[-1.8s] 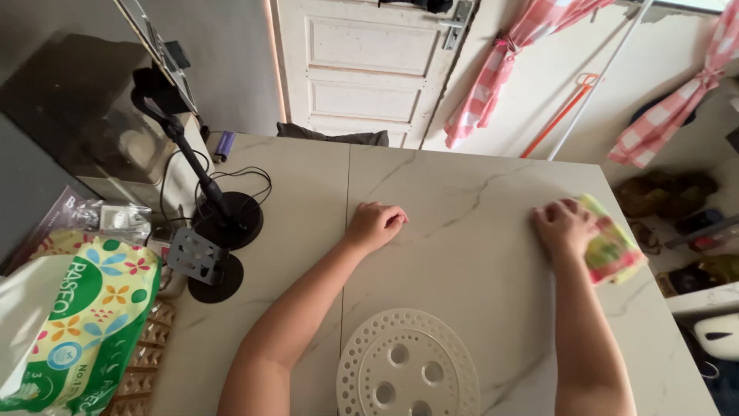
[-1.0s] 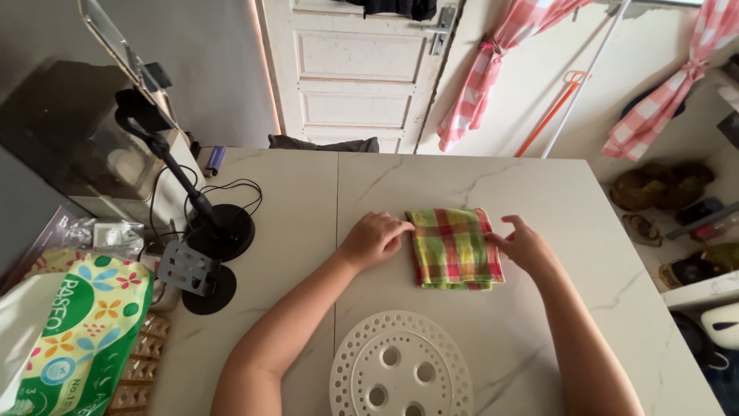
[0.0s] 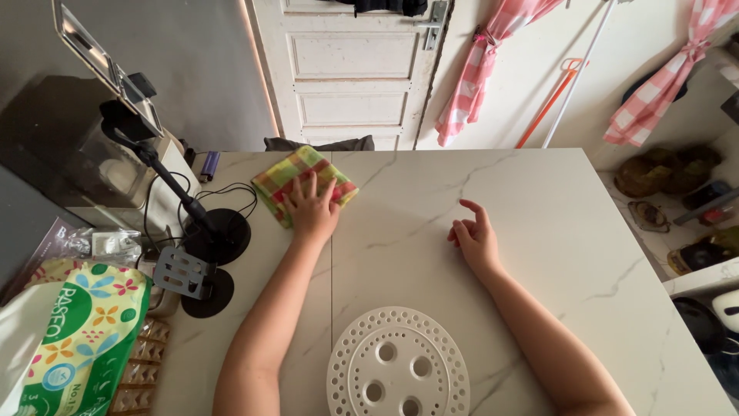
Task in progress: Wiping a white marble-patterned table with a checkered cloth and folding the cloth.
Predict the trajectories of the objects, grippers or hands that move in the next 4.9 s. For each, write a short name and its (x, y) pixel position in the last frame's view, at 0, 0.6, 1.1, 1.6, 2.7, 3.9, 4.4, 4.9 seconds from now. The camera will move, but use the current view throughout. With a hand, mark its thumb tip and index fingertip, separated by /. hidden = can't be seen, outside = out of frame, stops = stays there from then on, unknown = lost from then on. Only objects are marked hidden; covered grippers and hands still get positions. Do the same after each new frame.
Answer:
green and red checkered cloth: (303, 186) (412, 243) (316, 188) (423, 235) (403, 218) (314, 195) (330, 208) (408, 302)
round white perforated plastic stand: (398, 377) (398, 377) (398, 377) (398, 377) (398, 377) (398, 377) (436, 264) (553, 174)
left hand: (340, 203)/(337, 180) (412, 298)/(432, 257) (351, 213)/(340, 185) (418, 293)/(419, 254) (395, 254)/(399, 227) (343, 220)/(341, 191) (354, 239)/(358, 209) (403, 356)/(432, 330)
right hand: (458, 223)/(461, 203) (468, 222)/(478, 201) (470, 219)/(479, 198) (505, 213)/(511, 201) (499, 214)/(505, 201) (430, 254)/(424, 256) (491, 228)/(477, 223) (573, 203)/(566, 207)

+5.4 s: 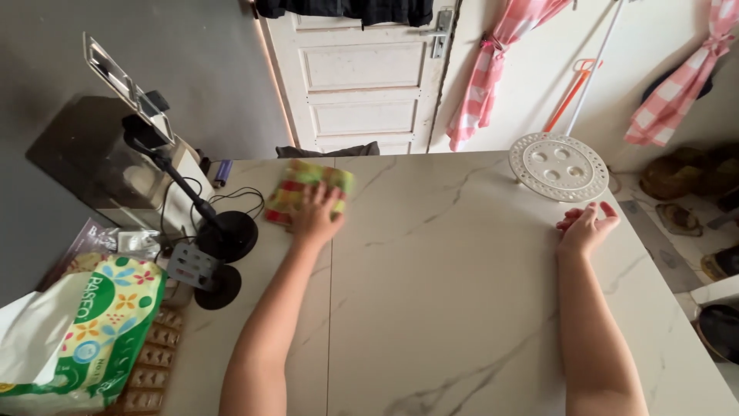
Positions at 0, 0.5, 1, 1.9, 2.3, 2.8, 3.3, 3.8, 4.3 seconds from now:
green and red checkered cloth: (309, 195) (369, 233) (436, 362) (431, 350) (403, 273) (386, 239) (425, 332) (376, 236) (418, 297)
left hand: (340, 213)/(336, 190) (375, 263)/(381, 235) outside/(447, 397) (398, 396)/(437, 364) (405, 327)/(425, 289) (395, 282)/(389, 237) (418, 393)/(448, 333) (393, 281)/(391, 234) (411, 350)/(434, 293)

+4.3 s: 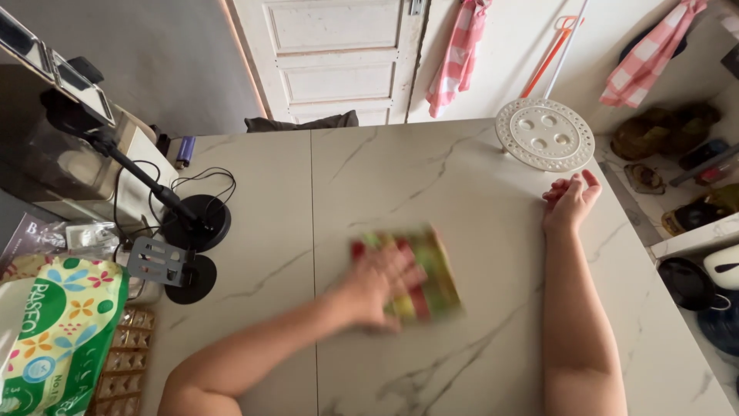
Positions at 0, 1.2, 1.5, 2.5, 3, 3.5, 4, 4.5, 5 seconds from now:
green and red checkered cloth: (404, 277) (395, 286) (410, 300) (350, 194) (350, 194) (350, 194) (350, 194) (350, 194) (362, 205)
left hand: (398, 330)/(420, 271) (388, 342)/(397, 266) (383, 342)/(422, 288) (89, 135)/(133, 180) (225, 226)/(320, 256) (516, 366)/(546, 290) (348, 387)/(357, 327) (298, 285)/(305, 246) (371, 227)/(348, 185)
right hand: (577, 175)/(582, 170) (573, 175)/(577, 171) (570, 176)/(575, 172) (303, 287)/(321, 198) (326, 344)/(322, 268) (337, 375)/(316, 294) (330, 387)/(317, 329) (334, 281)/(305, 268) (369, 218)/(364, 190)

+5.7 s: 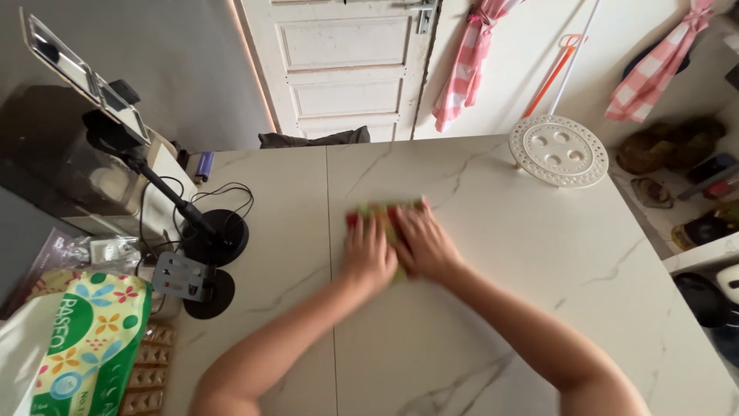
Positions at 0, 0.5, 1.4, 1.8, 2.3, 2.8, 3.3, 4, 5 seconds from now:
green and red checkered cloth: (389, 240) (396, 281) (380, 217) (413, 303) (427, 192) (330, 201) (461, 243) (373, 188) (392, 243)
left hand: (390, 249)/(378, 213) (399, 310)/(392, 263) (376, 223)/(373, 193) (411, 341)/(411, 292) (426, 211)/(427, 175) (328, 217)/(322, 186) (459, 267)/(461, 225) (362, 184)/(357, 173) (399, 256)/(387, 220)
right hand: (394, 244)/(399, 210) (402, 292)/(403, 259) (382, 221)/(384, 197) (418, 339)/(423, 288) (424, 208)/(430, 177) (331, 216)/(331, 186) (465, 262)/(472, 229) (375, 184)/(378, 168) (401, 244)/(398, 219)

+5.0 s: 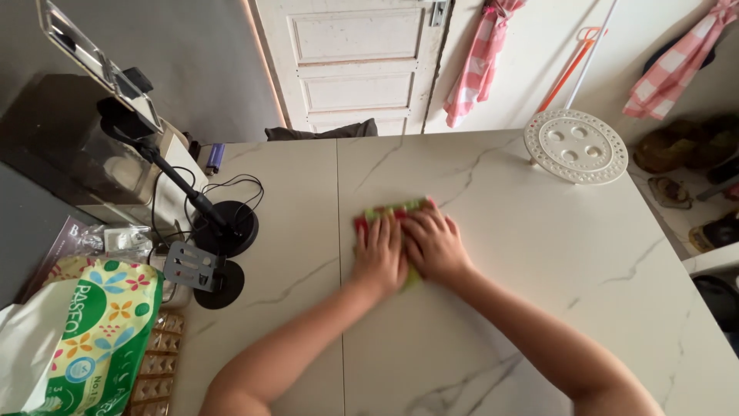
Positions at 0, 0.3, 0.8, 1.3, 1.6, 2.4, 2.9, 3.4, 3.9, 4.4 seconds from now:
green and red checkered cloth: (397, 244) (396, 198) (412, 293) (438, 206) (451, 202) (490, 238) (403, 188) (341, 179) (362, 249) (368, 238)
left hand: (405, 257)/(394, 220) (393, 196)/(389, 170) (415, 305)/(404, 261) (433, 211)/(433, 182) (445, 205)/(444, 174) (485, 249)/(487, 214) (402, 191)/(399, 161) (337, 185)/(331, 157) (358, 259)/(348, 225) (363, 250)/(358, 213)
right hand: (407, 244)/(405, 219) (411, 189)/(407, 173) (424, 311)/(423, 271) (443, 216)/(451, 183) (458, 210)/(465, 179) (494, 256)/(498, 221) (407, 197)/(408, 168) (344, 187)/(352, 149) (365, 267)/(365, 226) (370, 254)/(371, 214)

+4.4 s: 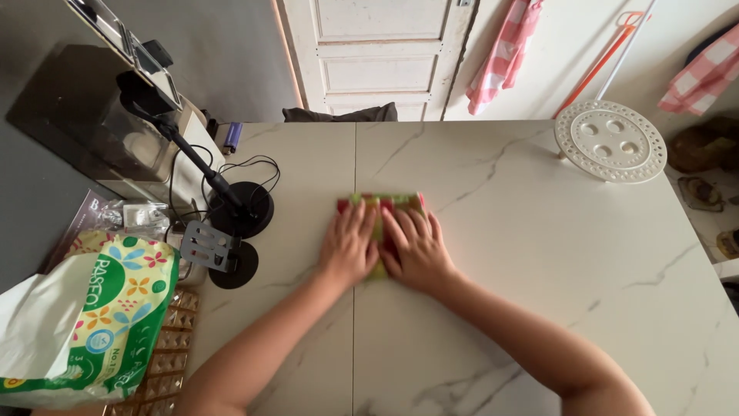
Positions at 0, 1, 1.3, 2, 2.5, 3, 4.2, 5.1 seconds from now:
green and red checkered cloth: (380, 233) (412, 240) (440, 313) (450, 217) (439, 231) (424, 248) (412, 250) (399, 187)
left hand: (374, 245)/(371, 206) (395, 247)/(386, 210) (428, 348)/(425, 290) (414, 256)/(410, 211) (426, 279)/(436, 240) (410, 275)/(416, 265) (391, 289)/(392, 280) (403, 217)/(395, 179)
right hand: (381, 250)/(385, 209) (409, 268)/(416, 229) (439, 378)/(440, 307) (439, 248)/(463, 201) (436, 277)/(448, 222) (445, 290)/(439, 269) (437, 292)/(429, 282) (403, 216)/(403, 186)

